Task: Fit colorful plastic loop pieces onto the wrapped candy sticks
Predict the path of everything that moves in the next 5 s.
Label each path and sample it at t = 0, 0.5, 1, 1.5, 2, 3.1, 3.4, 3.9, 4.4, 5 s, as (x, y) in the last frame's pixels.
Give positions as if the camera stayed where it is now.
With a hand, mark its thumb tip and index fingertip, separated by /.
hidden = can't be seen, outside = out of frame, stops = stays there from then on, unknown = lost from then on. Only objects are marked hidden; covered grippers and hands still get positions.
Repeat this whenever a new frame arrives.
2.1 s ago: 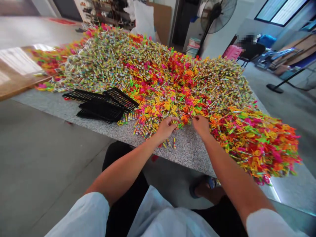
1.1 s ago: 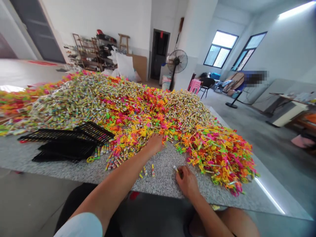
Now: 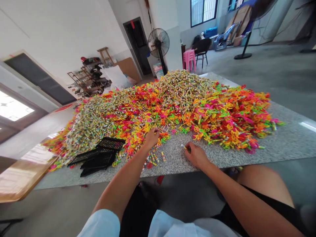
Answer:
wrapped candy stick: (184, 147) (185, 147) (184, 144) (187, 144) (185, 145) (183, 151) (189, 139) hidden hidden hidden
orange plastic loop piece: (161, 134) (164, 135) (165, 135) (181, 140) (181, 140) (180, 146) (184, 139) hidden hidden hidden
left hand: (158, 133)/(161, 131) (161, 139)/(164, 134) (164, 133)/(165, 134) (180, 140)/(181, 142) (180, 139)/(181, 142) (179, 149)/(183, 153) (173, 143)/(174, 145) (164, 141)/(163, 137) (147, 135)/(149, 136) (143, 136)/(146, 133)
right hand: (187, 150)/(187, 148) (186, 150)/(187, 147) (186, 148)/(185, 144) (188, 146)/(186, 143) (187, 147)/(184, 144) (185, 153)/(180, 149) (190, 139)/(188, 136) (175, 134)/(173, 133) (156, 128)/(157, 129) (156, 130)/(158, 130)

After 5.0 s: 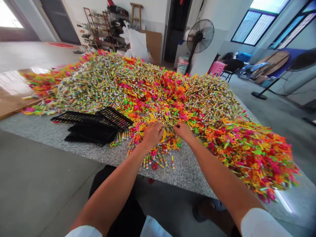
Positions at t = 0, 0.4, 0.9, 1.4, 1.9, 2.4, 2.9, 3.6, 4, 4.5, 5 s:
wrapped candy stick: (176, 125) (200, 153) (208, 162) (204, 159) (204, 158) (207, 156) (201, 160) stops
yellow plastic loop piece: hidden (163, 136) (178, 138) (194, 157) (199, 153) (192, 154) (196, 157) (193, 155) (194, 157) (194, 156) (198, 156)
left hand: (163, 129)/(165, 127) (166, 139)/(158, 136) (178, 142)/(175, 140) (191, 164)/(191, 158) (198, 160)/(196, 155) (194, 158)/(192, 154) (197, 156)/(195, 157) (195, 155)/(192, 157) (196, 156)/(192, 158) (196, 155)/(193, 158) (199, 160)/(195, 164)
right hand: (175, 128)/(174, 129) (197, 152)/(196, 152) (205, 163)/(201, 159) (200, 158)/(198, 156) (204, 156)/(203, 157) (209, 159)/(209, 155) (203, 159)/(200, 157) (203, 160)/(199, 159) stops

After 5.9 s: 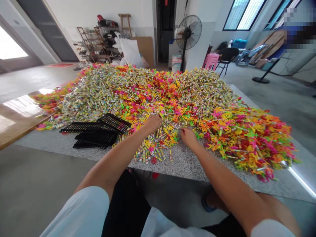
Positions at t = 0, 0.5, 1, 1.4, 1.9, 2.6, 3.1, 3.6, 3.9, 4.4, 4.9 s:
wrapped candy stick: hidden (176, 128) (183, 142) (187, 150) (193, 150) (190, 151) (189, 152) (189, 156) (190, 157) (228, 127) hidden
yellow plastic loop piece: hidden hidden (166, 135) (184, 144) (190, 151) (185, 149) (185, 151) (184, 157) (185, 160) (222, 124) hidden
left hand: (159, 125)/(162, 124) (152, 121)/(154, 121) (168, 132)/(168, 126) (184, 141)/(181, 138) (190, 150)/(190, 145) (186, 147)/(184, 148) (187, 150)/(182, 152) (188, 150)/(186, 156) (189, 151)/(186, 157) (162, 124)/(161, 125) (150, 125)/(147, 123)
right hand: (181, 132)/(179, 130) (180, 131)/(178, 129) (183, 146)/(183, 143) (187, 152)/(185, 150) (193, 147)/(190, 148) (190, 151)/(188, 149) (190, 151)/(188, 150) (187, 158)/(186, 155) (188, 158)/(187, 156) (229, 126)/(223, 127) (179, 130)/(178, 131)

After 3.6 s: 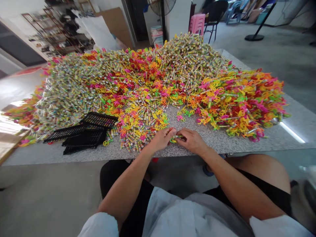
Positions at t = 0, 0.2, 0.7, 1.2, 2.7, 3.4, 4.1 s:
wrapped candy stick: (179, 136) (180, 137) (213, 97) hidden hidden hidden hidden
yellow plastic loop piece: (173, 139) (174, 141) (208, 95) hidden hidden hidden hidden
wrapped candy stick: hidden hidden hidden (168, 111) (159, 122) (162, 123) (160, 126)
left hand: (176, 131)/(175, 137) (177, 131)/(176, 138) (145, 110)/(145, 112) (135, 115)/(133, 114) (156, 127)/(156, 123) (157, 124)/(157, 125) (156, 123)/(156, 126)
right hand: (177, 139)/(176, 136) (177, 138)/(177, 137) (214, 96)/(210, 98) (167, 113)/(167, 114) (157, 122)/(160, 120) (162, 123)/(164, 122) (159, 127)/(160, 125)

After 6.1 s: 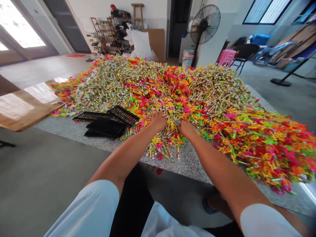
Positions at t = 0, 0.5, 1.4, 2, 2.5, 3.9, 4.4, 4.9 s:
wrapped candy stick: (179, 124) (194, 144) (209, 149) (203, 151) (204, 151) (208, 153) (208, 157) (204, 157)
yellow plastic loop piece: hidden hidden (202, 142) (195, 141) (198, 145) (200, 148) (203, 158) (199, 151)
left hand: (167, 125)/(165, 119) (173, 124)/(173, 121) (200, 146)/(197, 136) (196, 143)/(193, 143) (198, 146)/(195, 145) (200, 149)/(196, 151) (205, 158)/(200, 159) (201, 154)/(198, 153)
right hand: (178, 126)/(181, 126) (198, 144)/(199, 143) (209, 150)/(210, 149) (206, 153)/(206, 153) (207, 153)/(207, 153) (210, 155)/(209, 153) (206, 156)/(203, 154) (203, 157)/(199, 154)

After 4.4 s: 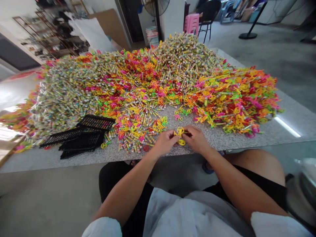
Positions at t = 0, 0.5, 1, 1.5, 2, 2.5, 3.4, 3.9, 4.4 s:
wrapped candy stick: hidden hidden hidden hidden hidden hidden (154, 111) (153, 112) (151, 119)
yellow plastic loop piece: hidden hidden hidden hidden hidden hidden (145, 113) (136, 116) (145, 120)
left hand: (180, 135)/(178, 138) (177, 133)/(176, 133) (177, 135)/(175, 137) (178, 134)/(174, 138) (179, 133)/(177, 140) (150, 116)/(153, 115) (145, 115)/(146, 118) (137, 115)/(138, 117) (145, 118)/(146, 119)
right hand: (182, 133)/(180, 132) (180, 135)/(177, 133) (180, 135)/(179, 137) (179, 139)/(177, 139) (178, 138)/(177, 138) (185, 106)/(185, 103) (153, 113)/(153, 111) (151, 112)/(153, 112) (150, 120)/(152, 119)

